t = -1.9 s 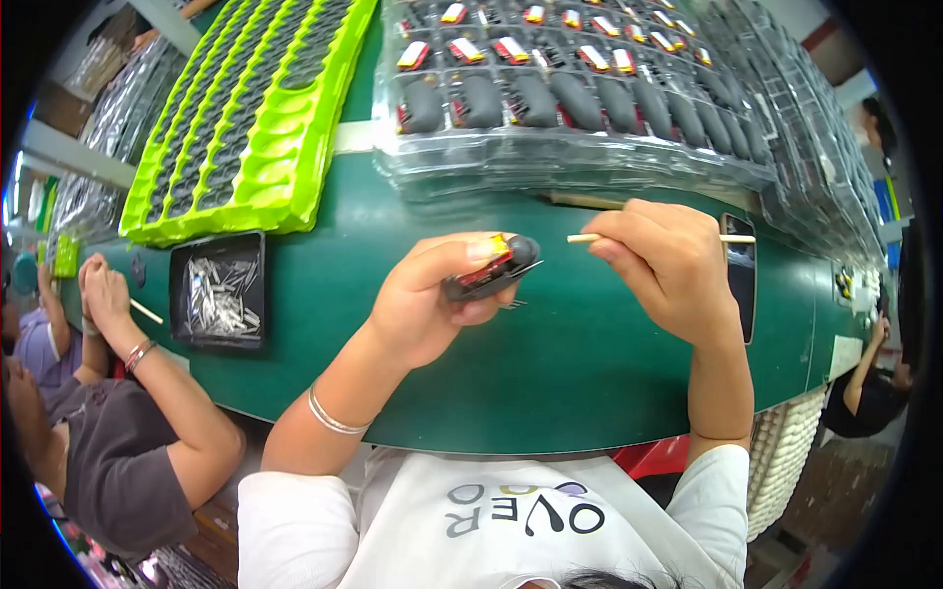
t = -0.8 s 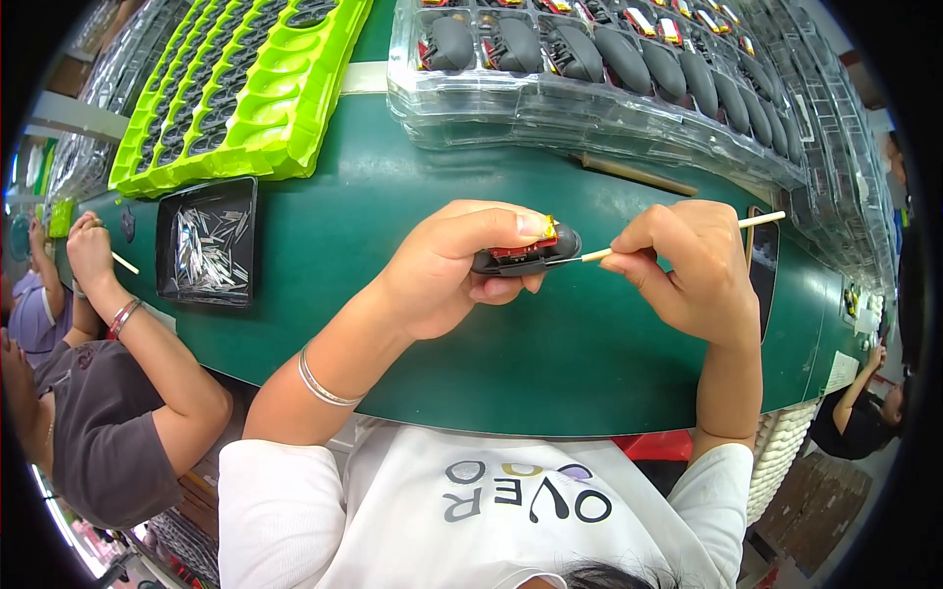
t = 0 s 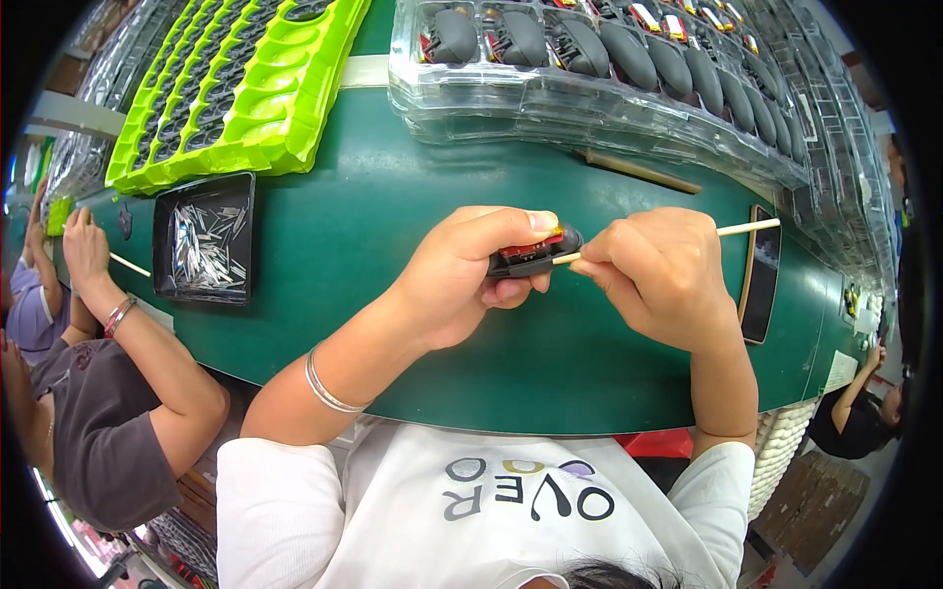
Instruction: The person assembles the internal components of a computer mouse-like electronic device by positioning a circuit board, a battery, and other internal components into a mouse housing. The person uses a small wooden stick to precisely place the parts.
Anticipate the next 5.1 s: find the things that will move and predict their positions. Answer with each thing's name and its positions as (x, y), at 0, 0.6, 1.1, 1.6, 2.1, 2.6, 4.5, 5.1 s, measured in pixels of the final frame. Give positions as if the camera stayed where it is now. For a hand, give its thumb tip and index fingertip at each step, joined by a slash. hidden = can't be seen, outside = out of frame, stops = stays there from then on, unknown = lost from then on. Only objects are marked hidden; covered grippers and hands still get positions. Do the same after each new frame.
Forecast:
thin wooden stick: (667, 240) (659, 212) (652, 269) (645, 276) (645, 275) (666, 204) (803, 148) (757, 130)
gray housing assembled with battery and lid: (532, 252) (505, 208) (515, 219) (522, 222) (529, 227) (514, 191) (739, 51) hidden
wood-handled awl: (634, 169) (610, 187) (603, 257) (596, 259) (593, 267) (627, 189) (640, 218) (640, 218)
left hand: (536, 214)/(557, 251) (474, 157)/(548, 195) (497, 183)/(549, 199) (511, 191)/(554, 202) (523, 208)/(555, 214) (550, 220)/(535, 149) outside (74, 296)/(143, 278)
right hand: (584, 261)/(620, 262) (607, 201)/(598, 165) (574, 271)/(586, 245) (585, 282)/(576, 248) (584, 274)/(569, 245) (599, 200)/(596, 174) (733, 42)/(751, 50) (731, 86)/(738, 99)

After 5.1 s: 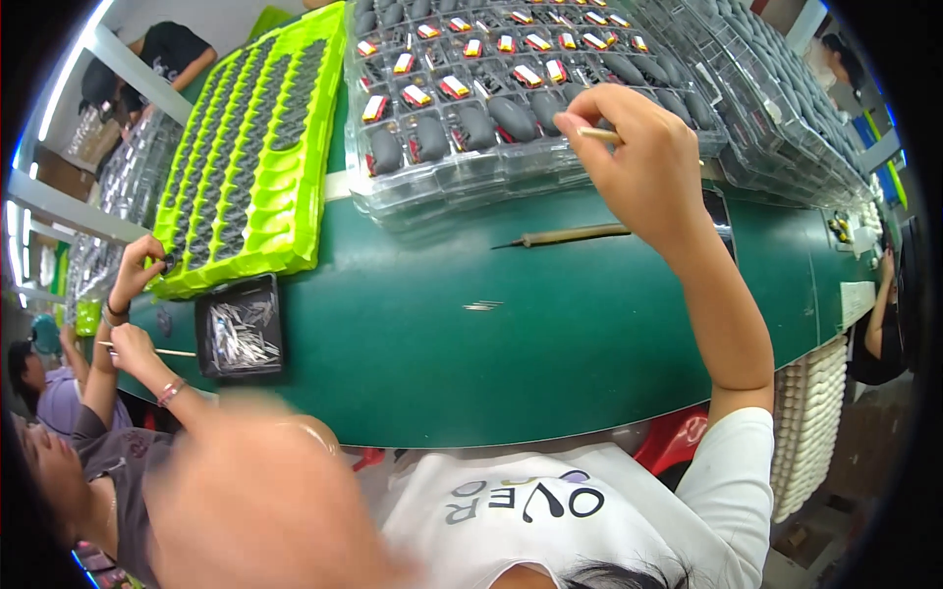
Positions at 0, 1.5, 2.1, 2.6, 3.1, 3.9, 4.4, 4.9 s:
thin wooden stick: (607, 137) (583, 212) (612, 205) (604, 205) (629, 203) (641, 195) (655, 180) (679, 178)
gray oval lid: hidden (543, 158) (595, 156) (586, 158) (611, 152) (597, 150) (605, 136) (633, 130)
left hand: (215, 299)/(252, 297) (492, 248)/(478, 188) outside/(631, 511) (635, 454)/(646, 394) (627, 419)/(628, 390) (547, 187)/(565, 107) (529, 162)/(534, 101) (399, 118)/(374, 117)
right hand: (571, 118)/(587, 122) (541, 180)/(529, 154) (600, 162)/(588, 136) (590, 167)/(583, 145) (619, 158)/(607, 132) (617, 144)/(577, 127) (621, 127)/(592, 114) (650, 125)/(614, 100)

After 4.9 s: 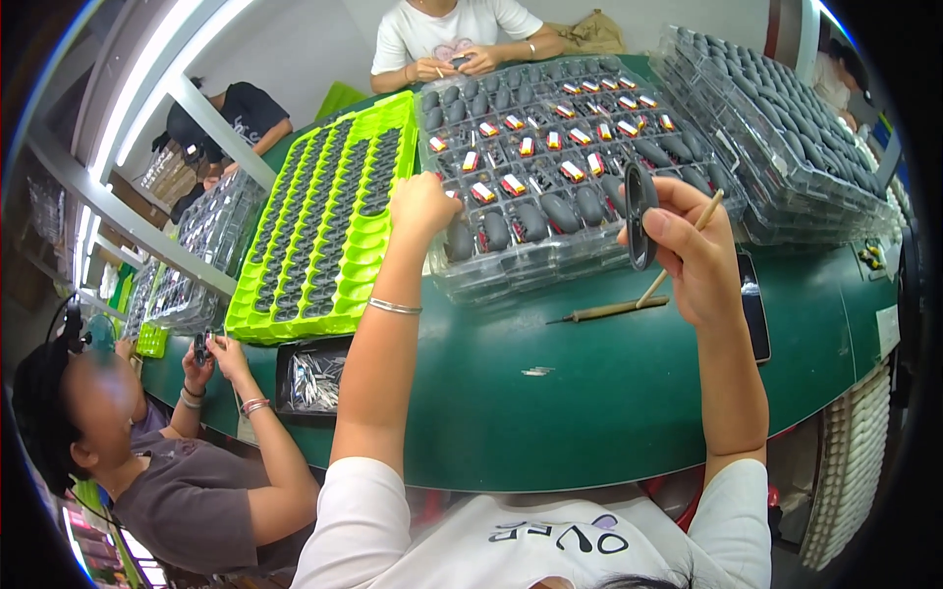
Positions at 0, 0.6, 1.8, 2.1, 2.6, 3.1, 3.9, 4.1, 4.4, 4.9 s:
thin wooden stick: (679, 249) (625, 289) (634, 272) (632, 268) (640, 264) (650, 262) (648, 265) (645, 266) (644, 265) (629, 276)
gray oval lid: (639, 215) (610, 245) (589, 254) (581, 246) (587, 254) (596, 246) (590, 251) (586, 254) (585, 257) (579, 270)
gray inner housing with circuit board and battery: (446, 193) (531, 235) (555, 253) (555, 253) (560, 255) (555, 251) (554, 254) (551, 256) (554, 259) (558, 270)
left hand: (457, 207)/(435, 205) (517, 243)/(522, 210) (570, 287)/(548, 212) (572, 285)/(548, 212) (579, 288)/(552, 214) (575, 287)/(544, 212) (572, 290)/(544, 214) (569, 289)/(542, 214) (571, 294)/(546, 218) (568, 308)/(553, 224)
right hand: (649, 210)/(626, 190) (634, 225)/(588, 225) (601, 253)/(576, 228) (593, 250)/(585, 199) (591, 250)/(594, 191) (591, 249)/(590, 202) (586, 258)/(585, 210) (584, 260)/(582, 213) (582, 263)/(579, 216) (576, 277)/(563, 220)

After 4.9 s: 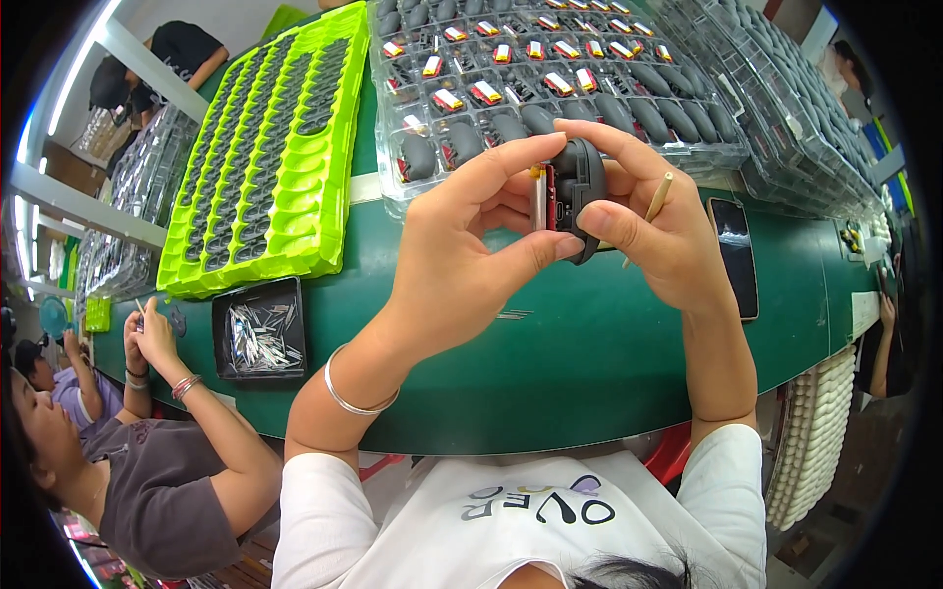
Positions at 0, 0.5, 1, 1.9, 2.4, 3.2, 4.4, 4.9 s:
thin wooden stick: (651, 215) (629, 196) (577, 277) (701, 237) (682, 235) (672, 280) (579, 261) (580, 269)
gray oval lid: (586, 200) (572, 200) (490, 132) (548, 184) (573, 211) (613, 204) (471, 314) (477, 318)
gray inner housing with circuit board and battery: (556, 197) (555, 184) (551, 176) (541, 160) (577, 185) hidden (473, 296) (482, 298)
thin metal pin: hidden hidden hidden (630, 220) (585, 206) hidden (492, 299) (499, 303)
left hand: (568, 247)/(554, 137) (570, 229)/(545, 152) (519, 147)/(457, 67) (543, 213)/(536, 123) (561, 233)/(575, 158) (582, 245)/(583, 192) (488, 325)/(476, 269) (490, 326)/(482, 274)
right hand: (586, 210)/(566, 135) (550, 209)/(567, 160) (540, 296)/(548, 296) (623, 237)/(611, 209) (604, 215)/(608, 203) (644, 204)/(659, 207) (539, 291)/(529, 272) (534, 305)/(528, 280)

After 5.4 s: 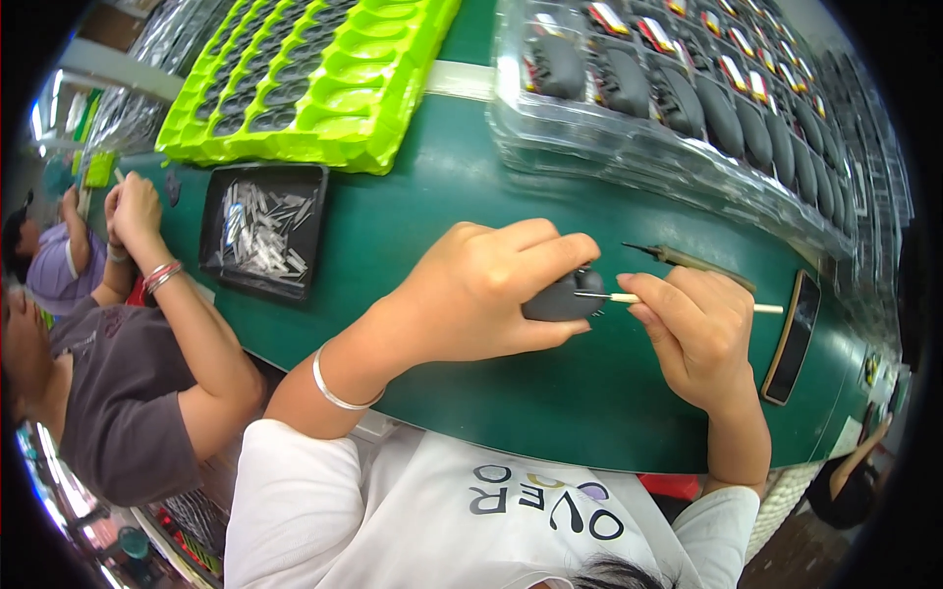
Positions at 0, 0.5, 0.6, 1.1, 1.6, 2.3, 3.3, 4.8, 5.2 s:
thin wooden stick: (695, 303) (694, 315) (693, 313) (696, 353) (735, 283) (704, 338) (702, 341) (696, 342) (729, 296)
wood-handled awl: (691, 264) (691, 264) (691, 264) (691, 264) (686, 264) (655, 323) (650, 326) (643, 351) (688, 262)
gray oval lid: (563, 302) (606, 293) (608, 291) (590, 239) (552, 246) (561, 289) (569, 299) (562, 329) (572, 287)
gray inner housing with circuit board and battery: (578, 280) hidden hidden hidden (561, 223) (578, 272) (585, 280) (581, 315) (576, 264)
thin metal pin: (592, 294) (619, 291) (620, 288) hidden hidden hidden hidden hidden hidden
left hand: (565, 313)/(588, 250) (586, 322)/(587, 273) (588, 323)/(587, 277) (594, 276)/(586, 219) (564, 266)/(564, 202) (564, 297)/(588, 237) (565, 305)/(590, 247) (561, 342)/(598, 290) (588, 339)/(599, 254)
right hand: (629, 315)/(635, 292) (640, 299)/(644, 298) (640, 299)/(643, 298) (640, 314)/(647, 231) (678, 269)/(685, 256) (639, 335)/(642, 294) (641, 338)/(635, 301) (647, 360)/(627, 323) (675, 283)/(678, 237)

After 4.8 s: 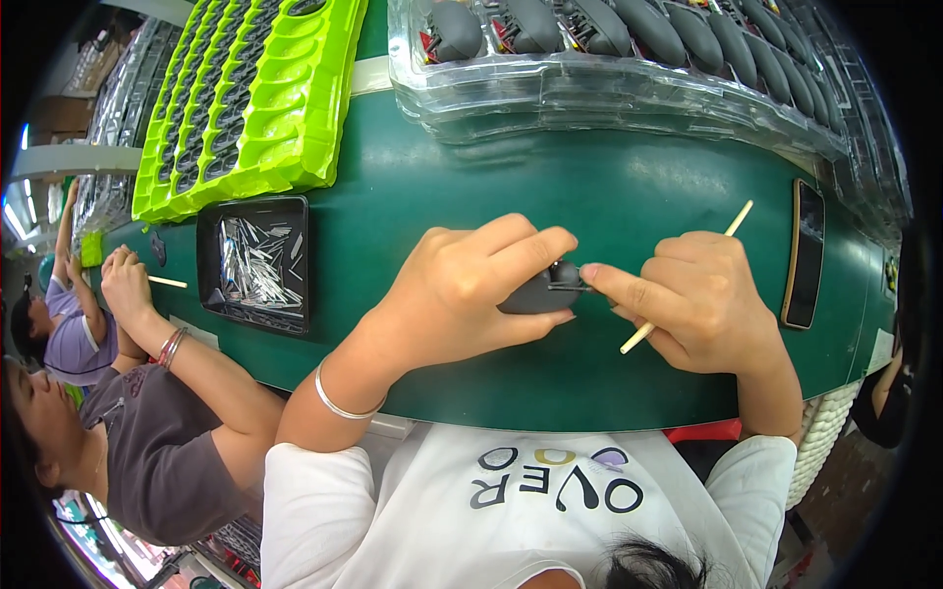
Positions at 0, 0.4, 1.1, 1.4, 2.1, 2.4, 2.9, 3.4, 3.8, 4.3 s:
thin wooden stick: (688, 277) (715, 219) (692, 288) (682, 294) (621, 40) outside outside (313, 102) (309, 121) (218, 66)
wood-handled awl: (631, 299) (660, 192) (670, 200) stops
gray oval lid: (538, 294) (537, 248) (585, 271) (617, 262) (557, 48) outside hidden hidden hidden hidden
gray inner housing with circuit board and battery: (554, 275) (537, 223) (560, 293) (575, 313) (540, 84) hidden hidden hidden hidden hidden
left hand: (543, 308)/(563, 245) (566, 299)/(558, 207) (575, 306)/(566, 157) (585, 304)/(578, 159) (486, 402)/(389, 289) unknown
right hand: (641, 307)/(603, 273) (654, 217)/(639, 167) (614, 281)/(622, 230) (633, 269)/(633, 212) (597, 93)/(584, 8) outside outside (258, 160)/(277, 136) (259, 172)/(276, 148) (199, 159)/(237, 125)

